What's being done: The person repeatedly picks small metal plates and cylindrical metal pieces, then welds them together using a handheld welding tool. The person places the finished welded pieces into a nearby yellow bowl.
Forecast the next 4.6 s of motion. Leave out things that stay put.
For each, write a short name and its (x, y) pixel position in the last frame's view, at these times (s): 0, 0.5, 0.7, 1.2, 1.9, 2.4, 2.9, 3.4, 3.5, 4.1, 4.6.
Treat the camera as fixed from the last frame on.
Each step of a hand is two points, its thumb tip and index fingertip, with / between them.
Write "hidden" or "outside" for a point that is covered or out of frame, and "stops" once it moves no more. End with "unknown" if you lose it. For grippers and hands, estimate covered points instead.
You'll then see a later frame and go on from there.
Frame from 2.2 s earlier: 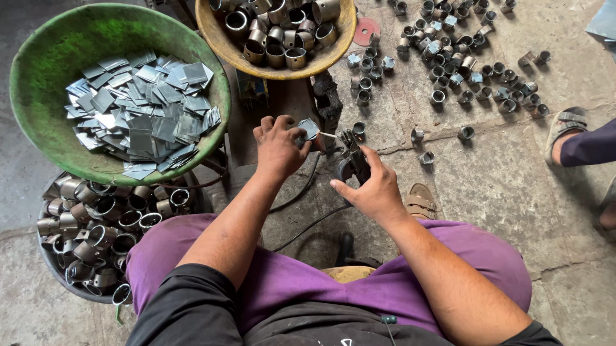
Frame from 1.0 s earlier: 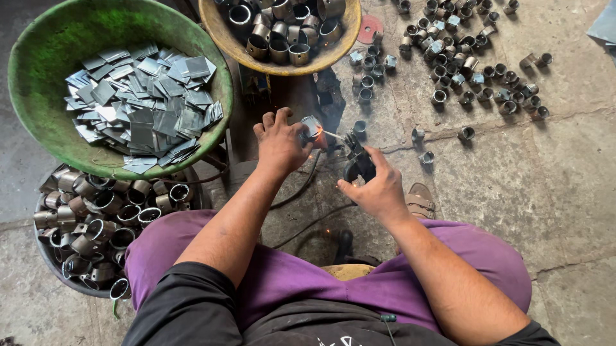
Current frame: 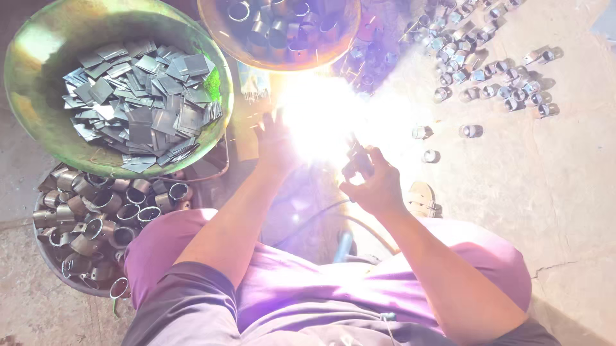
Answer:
black welding electrode holder: (358, 160) (354, 151) (341, 155) (338, 152) (340, 152) (416, 141) (435, 138) (452, 139) (463, 138) (436, 137) (436, 129)
metal cylinder with square plate on top: (307, 126) (306, 125) (306, 125) (306, 125) (307, 128) (308, 129) (311, 127) (325, 173) (373, 119) hidden hidden
left hand: (305, 141)/(297, 115) (281, 103)/(276, 87) (271, 96)/(263, 73) (272, 97)/(264, 76) (269, 96)/(263, 73) (311, 141)/(315, 98) (313, 133)/(319, 102) (323, 184)/(338, 155) (356, 141)/(367, 96) (278, 27)/(273, 15) (282, 20)/(266, 16)
right hand: (341, 181)/(356, 154) (331, 173)/(360, 137) (319, 183)/(343, 142) (314, 180)/(338, 139) (316, 172)/(338, 137) (417, 128)/(416, 132) (438, 127)/(431, 131) (464, 127)/(450, 130) (474, 129)/(464, 129) (428, 135)/(428, 136) (427, 129)/(426, 129)

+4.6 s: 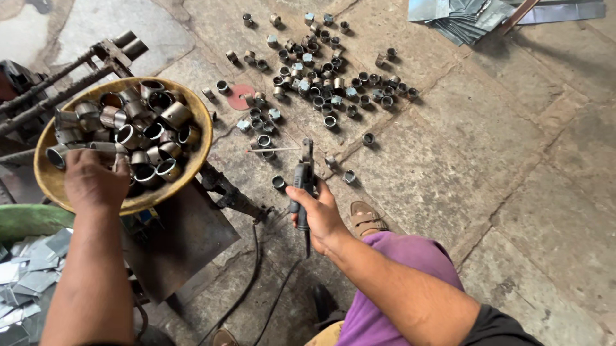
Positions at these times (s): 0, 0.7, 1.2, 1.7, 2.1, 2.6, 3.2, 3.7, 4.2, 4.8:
black welding electrode holder: (303, 183) (286, 193) (281, 200) (276, 202) (265, 210) (263, 213) stops
short hollow metal cylinder: (104, 154) (176, 267) (186, 254) (169, 273) stops
left hand: (124, 159)/(106, 164) (187, 241)/(178, 235) (197, 232)/(190, 229) (62, 290)/(53, 272) outside/(48, 309) (37, 344)/(57, 302) (57, 335)/(62, 310) (71, 336)/(61, 311) (51, 327)/(79, 304) (42, 328)/(33, 318)
right hand: (291, 190)/(298, 183) (270, 202)/(282, 191) (263, 211)/(277, 200) (263, 213)/(275, 202) (253, 220)/(264, 208) (251, 226)/(263, 214) stops

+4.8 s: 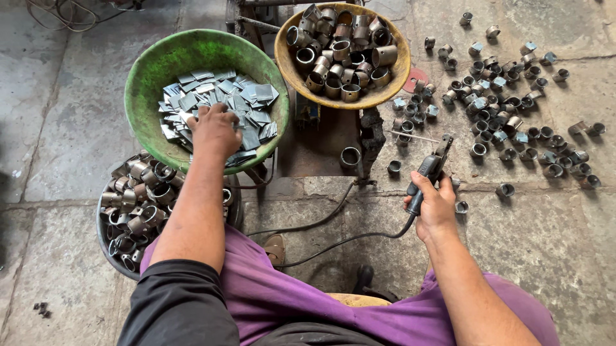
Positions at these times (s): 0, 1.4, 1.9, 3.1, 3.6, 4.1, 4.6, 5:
black welding electrode holder: (429, 172) (420, 176) (424, 177) (418, 181) (402, 188) (411, 184) stops
small square metal plate: hidden (347, 155) (350, 156) (351, 154) (351, 154) (347, 139) (340, 144) (335, 128)
left hand: (239, 134)/(238, 124) (344, 166)/(344, 145) (347, 168)/(344, 157) (349, 166)/(345, 158) (348, 166)/(344, 160) (344, 151)/(337, 146) (335, 156)/(332, 147) (335, 138)/(327, 133)
right hand: (414, 174)/(422, 173) (403, 181)/(413, 176) (407, 183)/(417, 178) (399, 189)/(414, 179) (378, 205)/(407, 188) (388, 199)/(415, 187) stops

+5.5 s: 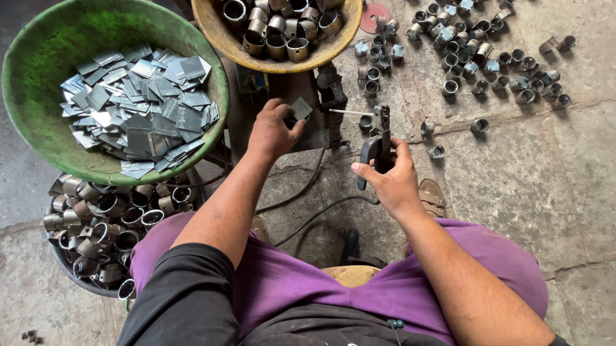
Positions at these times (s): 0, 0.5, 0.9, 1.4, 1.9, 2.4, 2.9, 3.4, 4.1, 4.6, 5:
small square metal plate: (300, 109) (308, 120) (300, 119) (302, 116) (297, 118) (304, 118) stops
left hand: (303, 123)/(291, 113) (308, 132)/(312, 114) (296, 135)/(302, 108) (298, 131)/(300, 111) (295, 134)/(293, 108) (304, 132)/(296, 108) (305, 132)/(299, 120) stops

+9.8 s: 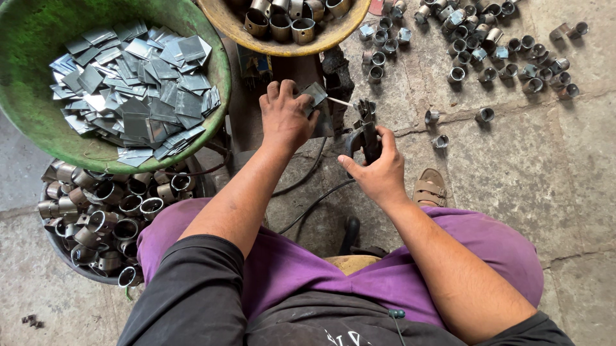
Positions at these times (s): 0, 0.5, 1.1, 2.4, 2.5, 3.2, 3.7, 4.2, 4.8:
black welding electrode holder: (366, 136) (366, 136) (366, 136) (366, 138) (366, 139) (368, 135) (365, 134) (385, 126) (354, 134)
left hand: (315, 116)/(309, 104) (315, 116)/(309, 103) (315, 117)/(309, 105) (319, 117)/(310, 105) (319, 118)/(310, 105) (312, 121)/(311, 103) (311, 130)/(300, 103) (311, 120)/(310, 106) (277, 78)/(273, 57)
right hand: (342, 158)/(373, 132) (342, 157)/(373, 132) (341, 158)/(370, 131) (342, 156)/(366, 136) (347, 158)/(366, 140) (343, 156)/(372, 129) (345, 157)/(363, 131) (357, 136)/(394, 118) (331, 161)/(366, 126)

